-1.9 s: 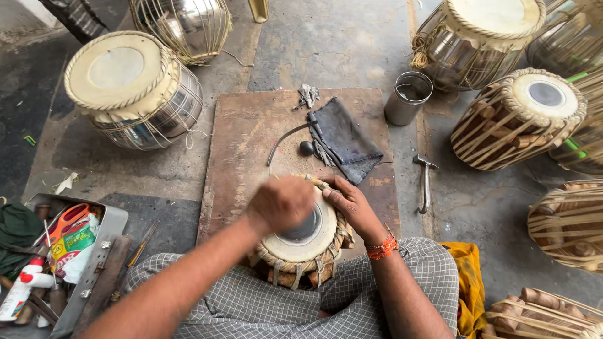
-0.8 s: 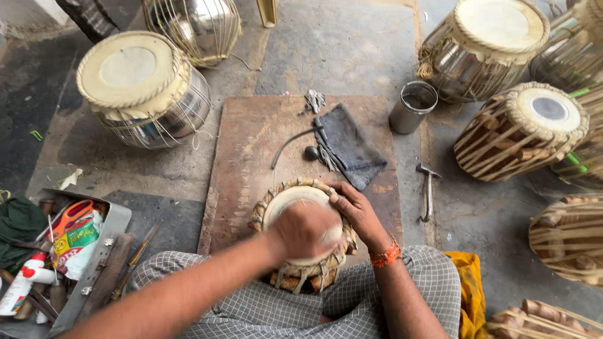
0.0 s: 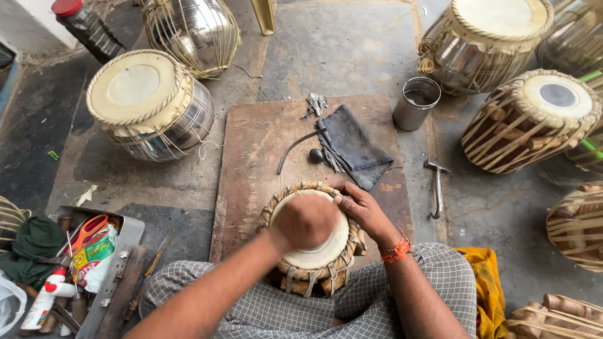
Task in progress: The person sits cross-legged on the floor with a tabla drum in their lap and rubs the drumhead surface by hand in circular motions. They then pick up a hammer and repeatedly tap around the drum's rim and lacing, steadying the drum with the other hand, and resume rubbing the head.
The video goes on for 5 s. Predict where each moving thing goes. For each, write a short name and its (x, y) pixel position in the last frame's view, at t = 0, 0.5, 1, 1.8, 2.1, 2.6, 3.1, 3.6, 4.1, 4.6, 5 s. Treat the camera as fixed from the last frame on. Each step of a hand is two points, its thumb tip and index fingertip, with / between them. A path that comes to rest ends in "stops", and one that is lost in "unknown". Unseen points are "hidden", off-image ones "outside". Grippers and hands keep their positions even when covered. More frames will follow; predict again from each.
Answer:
left hand: (339, 218)/(327, 221) (342, 226)/(328, 214) (337, 223)/(326, 221) (340, 226)/(328, 217) (339, 220)/(323, 215) (342, 229)/(328, 226) (341, 224)/(327, 214) (339, 219)/(331, 217) (337, 213)/(330, 208) stops

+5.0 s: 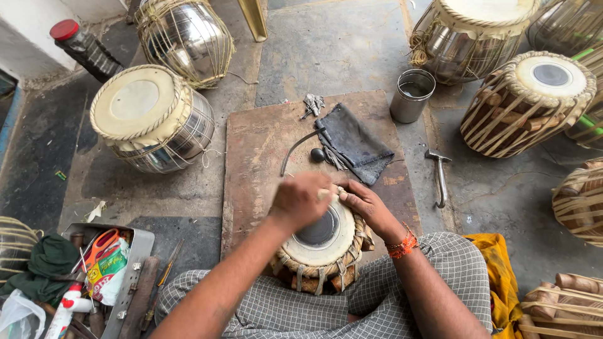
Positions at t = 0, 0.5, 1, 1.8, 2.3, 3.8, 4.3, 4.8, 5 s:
left hand: (343, 202)/(335, 202) (347, 214)/(338, 216) (341, 201)/(331, 203) (350, 211)/(344, 206) (351, 204)/(346, 204) (330, 203)/(326, 209) (338, 211)/(333, 215) (332, 208)/(327, 212) (326, 202)/(322, 206)
right hand: (343, 195)/(332, 187) (340, 195)/(330, 188) (342, 194)/(331, 187) (345, 195)/(334, 188) (350, 190)/(339, 192) (367, 229)/(363, 192) (332, 279)/(360, 214) (344, 271)/(361, 210) (344, 272)/(362, 211)

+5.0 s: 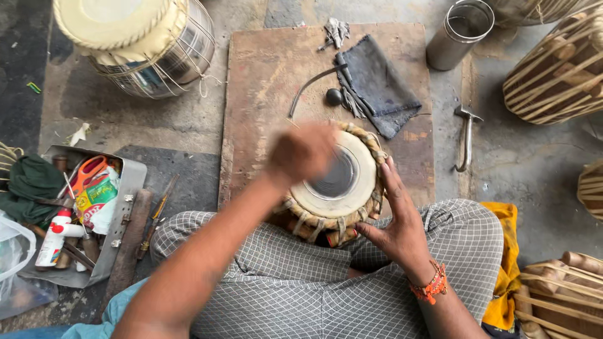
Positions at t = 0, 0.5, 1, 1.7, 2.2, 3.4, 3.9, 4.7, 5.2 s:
left hand: (347, 150)/(341, 154) (361, 166)/(355, 168) (351, 148)/(346, 151) (347, 150)/(343, 152) (362, 175)/(357, 175) (393, 168)/(389, 167) (381, 132)/(378, 131) (384, 157)/(382, 155) (275, 76)/(275, 79)
right hand: (354, 226)/(386, 164) (355, 229)/(386, 166) (355, 230)/(386, 167) (357, 229)/(386, 167) (359, 226)/(385, 166) (365, 219)/(384, 166) (358, 224)/(386, 164) (361, 222)/(391, 161) (370, 225)/(395, 162)

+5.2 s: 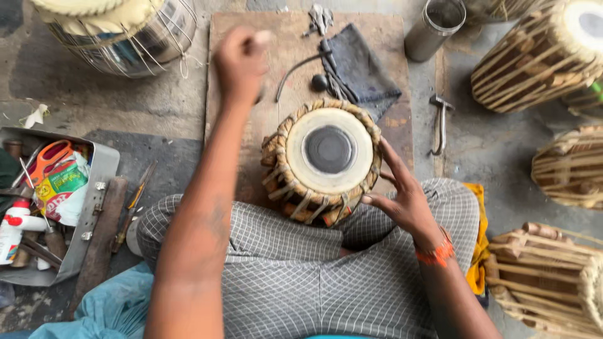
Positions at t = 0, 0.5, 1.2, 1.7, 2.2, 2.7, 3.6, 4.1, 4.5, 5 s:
smooth black polishing stone: (258, 95) hidden hidden hidden (241, 137) (245, 133) (242, 108) (245, 102) (240, 104) (241, 117)
left hand: (269, 53)/(268, 57) (252, 82)/(244, 87) (270, 88)/(262, 94) (286, 95)/(277, 100) (299, 119)/(284, 127) (280, 108)/(272, 112) (254, 76)/(245, 90) (249, 70)/(245, 88) (252, 69)/(246, 87) (262, 83)/(263, 85)
right hand: (362, 201)/(386, 141) (362, 210)/(385, 150) (336, 222)/(340, 160) (330, 220)/(332, 158) (342, 195)/(344, 147) (353, 199)/(358, 148) (331, 204)/(334, 150) (341, 183)/(348, 134) (324, 217)/(327, 160) (323, 227)/(323, 165)

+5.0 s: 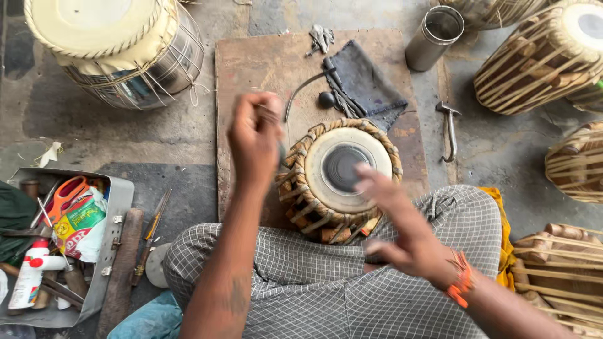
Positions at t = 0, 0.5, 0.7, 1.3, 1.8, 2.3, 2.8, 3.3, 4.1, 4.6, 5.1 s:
small wooden tabla drum with black centre: (339, 179) (339, 179) (339, 179) (344, 179) (333, 175) (335, 172) (335, 172) (330, 174) (332, 177) (304, 156) (303, 132)
smooth black polishing stone: (280, 153) (417, 229) (429, 217) (412, 162) (385, 183) stops
small steel hammer: (449, 127) (449, 127) (449, 127) (449, 127) (449, 127) (450, 106) (447, 169) (436, 194) (404, 222) (420, 217) (432, 162)
left hand: (280, 110)/(280, 111) (354, 239)/(333, 178) (371, 245)/(372, 196) (341, 246)/(325, 176) (328, 231)/(295, 183) (365, 235)/(335, 183) (346, 232)/(325, 184) (336, 230)/(289, 186) (337, 202)/(308, 155) (287, 112)/(294, 104) (261, 140)/(245, 131)
right hand: (356, 251)/(351, 188) (428, 217)/(402, 218) (441, 199)/(416, 195) (397, 171)/(400, 154) (404, 140)/(412, 122) (443, 105)/(445, 108) (455, 180)/(428, 186) (439, 203)/(420, 206) (403, 236)/(398, 242) (418, 226)/(400, 225) (423, 183)/(412, 180)

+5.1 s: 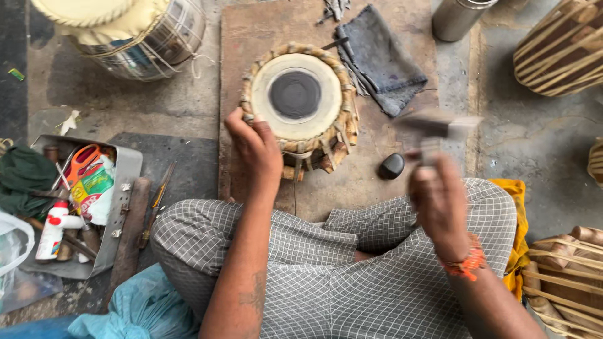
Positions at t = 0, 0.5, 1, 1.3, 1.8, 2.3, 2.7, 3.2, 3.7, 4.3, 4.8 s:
small steel hammer: (431, 149) (393, 133) (363, 177) (392, 162) (382, 143) (384, 147) (401, 127) (393, 125) (401, 141) (373, 152) (398, 154)
left hand: (253, 116)/(237, 106) (263, 117)/(251, 104) (256, 105)/(242, 93) (263, 104)/(244, 87) (333, 154)/(303, 100) (337, 148)/(280, 100) (347, 132)/(312, 80) (332, 149)/(309, 106) (315, 159)/(255, 103) (312, 154)/(309, 106) (320, 147)/(280, 96)
right hand: (423, 172)/(413, 167) (396, 156)/(391, 167) (360, 190)/(369, 195) (388, 180)/(380, 175) (391, 161)/(383, 148) (391, 165)/(380, 151) (409, 147)/(399, 130) (402, 138)/(391, 118) (407, 159)/(397, 140) (386, 172)/(378, 150) (415, 176)/(403, 154)

